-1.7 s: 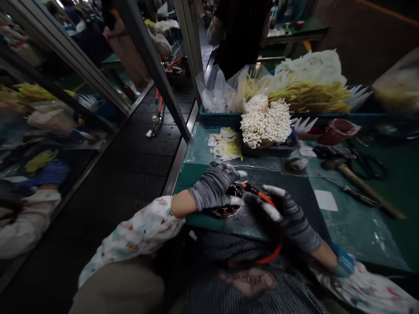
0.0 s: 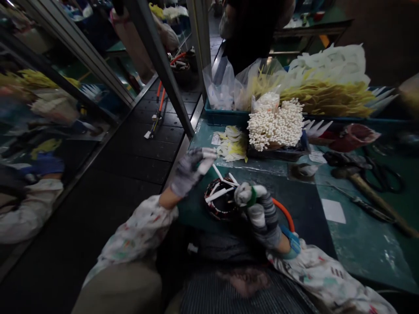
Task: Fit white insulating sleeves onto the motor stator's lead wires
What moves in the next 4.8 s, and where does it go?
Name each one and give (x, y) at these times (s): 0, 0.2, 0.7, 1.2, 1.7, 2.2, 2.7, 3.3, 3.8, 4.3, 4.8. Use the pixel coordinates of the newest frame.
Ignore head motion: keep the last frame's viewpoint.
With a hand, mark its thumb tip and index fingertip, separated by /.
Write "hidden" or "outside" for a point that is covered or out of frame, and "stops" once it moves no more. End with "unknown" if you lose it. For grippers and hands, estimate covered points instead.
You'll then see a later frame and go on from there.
motor stator with orange cable: (222, 198) (222, 198) (222, 198) (222, 198) (222, 198) (226, 199) (222, 200) (220, 196) (226, 209) (228, 210) (243, 210)
curved green circuit board: (252, 195) (250, 197) (247, 198) (246, 198) (259, 192) (271, 182) hidden hidden hidden hidden hidden
left hand: (212, 164)/(218, 164) (230, 156)/(230, 151) (228, 159)/(228, 147) (229, 154)/(228, 150) (215, 144)/(220, 135) (217, 221)/(230, 217) (224, 219)/(232, 212) (216, 216)/(214, 178) (229, 250)/(221, 192) (230, 238)/(220, 195) (245, 237)/(246, 198)
right hand: (248, 206)/(239, 197) (249, 205)/(242, 199) (245, 205)/(240, 204) (240, 209)/(236, 206) (260, 199)/(253, 197) (277, 183)/(264, 192) (235, 208)/(229, 198) (220, 210)/(215, 205) (234, 232)/(223, 230) (236, 239)/(224, 240) (250, 223)/(256, 197)

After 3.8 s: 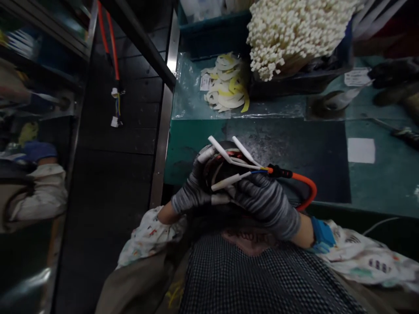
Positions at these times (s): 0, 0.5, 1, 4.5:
motor stator with orange cable: (224, 167) (226, 168) (242, 167) (264, 156)
left hand: (229, 207)/(213, 150) (229, 196)/(214, 153) (246, 193)/(245, 152) (263, 177)/(272, 136)
right hand: (234, 189)/(223, 188) (237, 196)/(225, 197) (252, 179)/(258, 149) (269, 171)/(282, 137)

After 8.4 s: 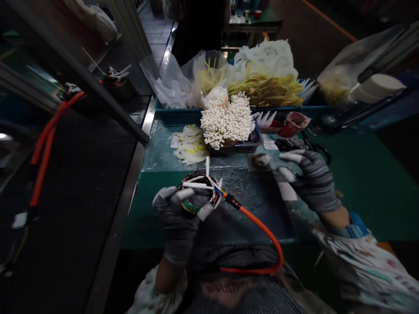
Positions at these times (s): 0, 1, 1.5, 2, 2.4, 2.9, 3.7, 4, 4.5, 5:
curved green circuit board: (190, 208) (210, 204) (211, 204) hidden hidden hidden hidden (209, 206) stops
thin white cable tie: hidden (215, 216) (217, 224) (214, 226) (212, 228) (208, 208) (209, 208) (212, 209) (213, 208) hidden
left hand: (204, 200)/(191, 193) (211, 216)/(206, 210) (211, 215)/(205, 209) (212, 212)/(213, 207) (214, 216)/(215, 201) (213, 212)/(209, 209) (215, 213)/(210, 207) (214, 214)/(212, 207) (212, 212)/(213, 206) (216, 211)/(211, 208)
right hand: (280, 164)/(278, 156) (248, 206)/(236, 195) (230, 241)/(218, 235) unknown

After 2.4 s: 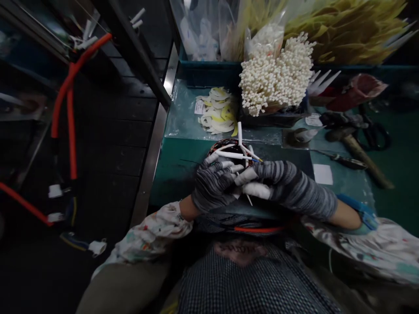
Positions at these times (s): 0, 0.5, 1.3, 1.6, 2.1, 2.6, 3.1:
thin white cable tie: (248, 197) (241, 178) (243, 178) (244, 180) (242, 180) hidden hidden
left hand: (243, 187)/(246, 173) (243, 184)/(239, 180) (244, 184)/(239, 179) (244, 185)/(241, 179) (241, 184)/(243, 177) (245, 183)/(240, 179) (223, 177)/(225, 178)
right hand: (245, 185)/(238, 187) (245, 177)/(240, 176) (247, 177)/(240, 174) (247, 189)/(235, 190) (252, 191)/(236, 191) (230, 151)/(224, 153) (236, 157)/(228, 144)

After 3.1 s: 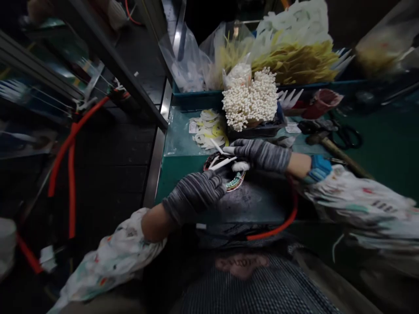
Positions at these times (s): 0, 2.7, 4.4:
curved green circuit board: (233, 182) (235, 171) (234, 172)
thin white cable tie: hidden (234, 203) (227, 187)
left hand: (219, 187)/(222, 188) (229, 196)/(224, 187) (228, 197)/(225, 190)
right hand: (229, 167)/(221, 157) (264, 221)/(243, 218) (231, 203)/(228, 201)

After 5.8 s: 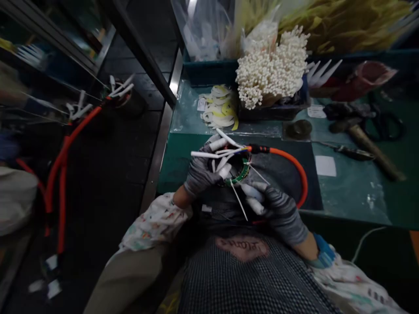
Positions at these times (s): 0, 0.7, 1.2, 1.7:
motor stator with orange cable: (230, 162) (231, 174) (255, 161) (261, 152)
curved green circuit board: (241, 174) (254, 173) (264, 172) hidden
small plastic glue bottle: (252, 192) (252, 200) (279, 186) (283, 166)
thin white cable tie: (259, 174) (254, 195) hidden hidden
thin white cable tie: (239, 201) (245, 214) (266, 201) (275, 189)
left hand: (229, 164)/(228, 140) (230, 191)/(236, 169) (270, 157)/(271, 145) (276, 139)/(269, 134)
right hand: (249, 196)/(245, 184) (245, 199)/(246, 198) (267, 184)/(264, 179) (272, 166)/(270, 161)

